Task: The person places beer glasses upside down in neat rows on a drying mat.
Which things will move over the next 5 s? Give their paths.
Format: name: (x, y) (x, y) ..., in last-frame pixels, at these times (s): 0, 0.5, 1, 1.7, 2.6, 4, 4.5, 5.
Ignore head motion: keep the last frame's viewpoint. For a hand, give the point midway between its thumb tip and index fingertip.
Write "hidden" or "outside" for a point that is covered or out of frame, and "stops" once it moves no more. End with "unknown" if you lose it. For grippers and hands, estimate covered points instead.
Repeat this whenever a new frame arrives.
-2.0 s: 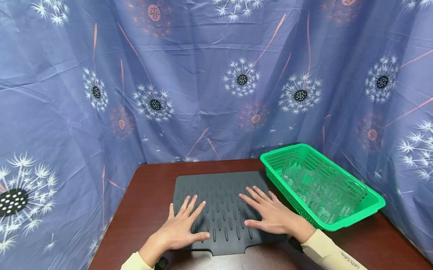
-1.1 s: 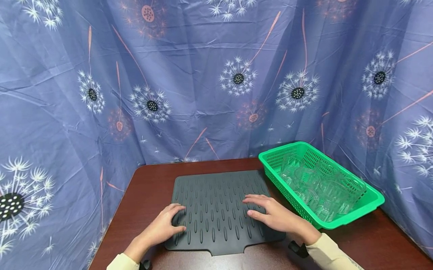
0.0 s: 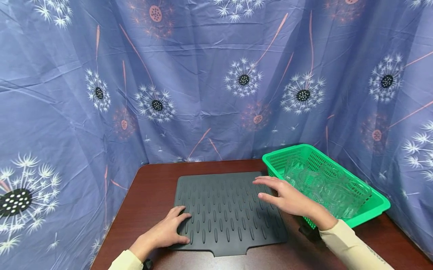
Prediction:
clear beer mug: (294, 170) (294, 170) (294, 170) (294, 170) (294, 170) (294, 166) (293, 156) (287, 155)
right hand: (259, 190) (274, 169) (286, 155) (290, 147) (295, 157) (297, 156) (298, 146) (291, 145)

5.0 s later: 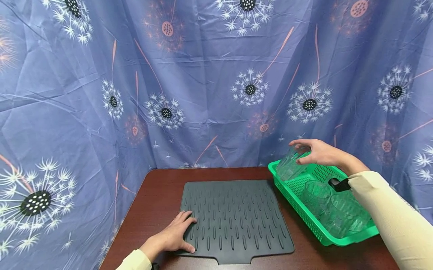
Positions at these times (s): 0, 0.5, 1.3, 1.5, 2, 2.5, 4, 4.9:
clear beer mug: (292, 164) (281, 168) (266, 193) (260, 197) (252, 199) (250, 200) (248, 208) (245, 209)
left hand: (200, 237) (200, 236) (201, 237) (200, 237) (200, 237) (201, 236) (201, 236) (216, 216)
right hand: (296, 154) (287, 159) (279, 182) (273, 185) (267, 188) (267, 189) (266, 198) (264, 201)

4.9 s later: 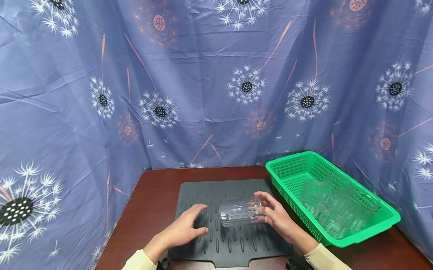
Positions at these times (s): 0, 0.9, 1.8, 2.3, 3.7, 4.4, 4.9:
clear beer mug: (242, 211) (235, 214) (228, 215) (223, 214) (198, 203) (190, 195) (186, 190)
left hand: (212, 218) (225, 213) (221, 216) (215, 212) (192, 202) (184, 193) (182, 187)
right hand: (261, 202) (255, 205) (247, 206) (251, 201) (278, 186) (287, 183) (291, 181)

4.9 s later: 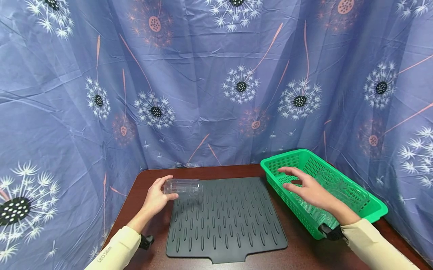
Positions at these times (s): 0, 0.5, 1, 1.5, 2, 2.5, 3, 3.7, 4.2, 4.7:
clear beer mug: (183, 189) (181, 187) (182, 186) (186, 185) (190, 184) stops
left hand: (179, 186) (179, 183) (179, 180) (186, 176) (193, 173) (199, 173) (201, 173) (201, 173) (196, 177) (189, 184)
right hand: (285, 177) (292, 173) (296, 172) (296, 177) (295, 184) (295, 186) (297, 188) stops

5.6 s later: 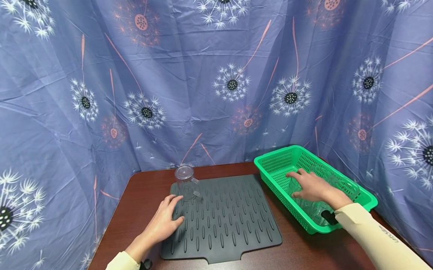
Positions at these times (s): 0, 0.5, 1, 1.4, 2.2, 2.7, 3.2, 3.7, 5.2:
clear beer mug: (300, 189) (300, 189) (300, 189) (299, 188) (298, 185) (293, 179) (289, 173) (283, 170) (261, 183)
left hand: (187, 207) (192, 220) (194, 231) stops
right hand: (292, 187) (293, 188) (292, 187) (291, 187) (292, 183) (292, 173) (290, 165) (287, 161) (270, 171)

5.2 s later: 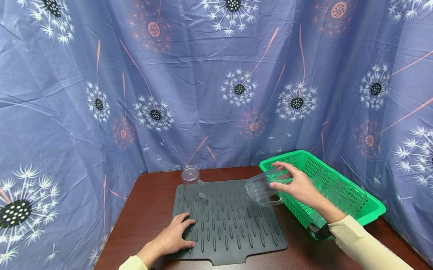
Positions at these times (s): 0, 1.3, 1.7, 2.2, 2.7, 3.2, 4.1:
clear beer mug: (267, 185) (249, 198) (246, 202) (241, 206) (237, 209) (233, 214) (227, 218)
left hand: (200, 235) (200, 235) (200, 234) (200, 232) (204, 228) (213, 221) (219, 219)
right hand: (276, 174) (260, 187) (257, 190) (252, 193) (247, 197) (243, 200) (238, 204)

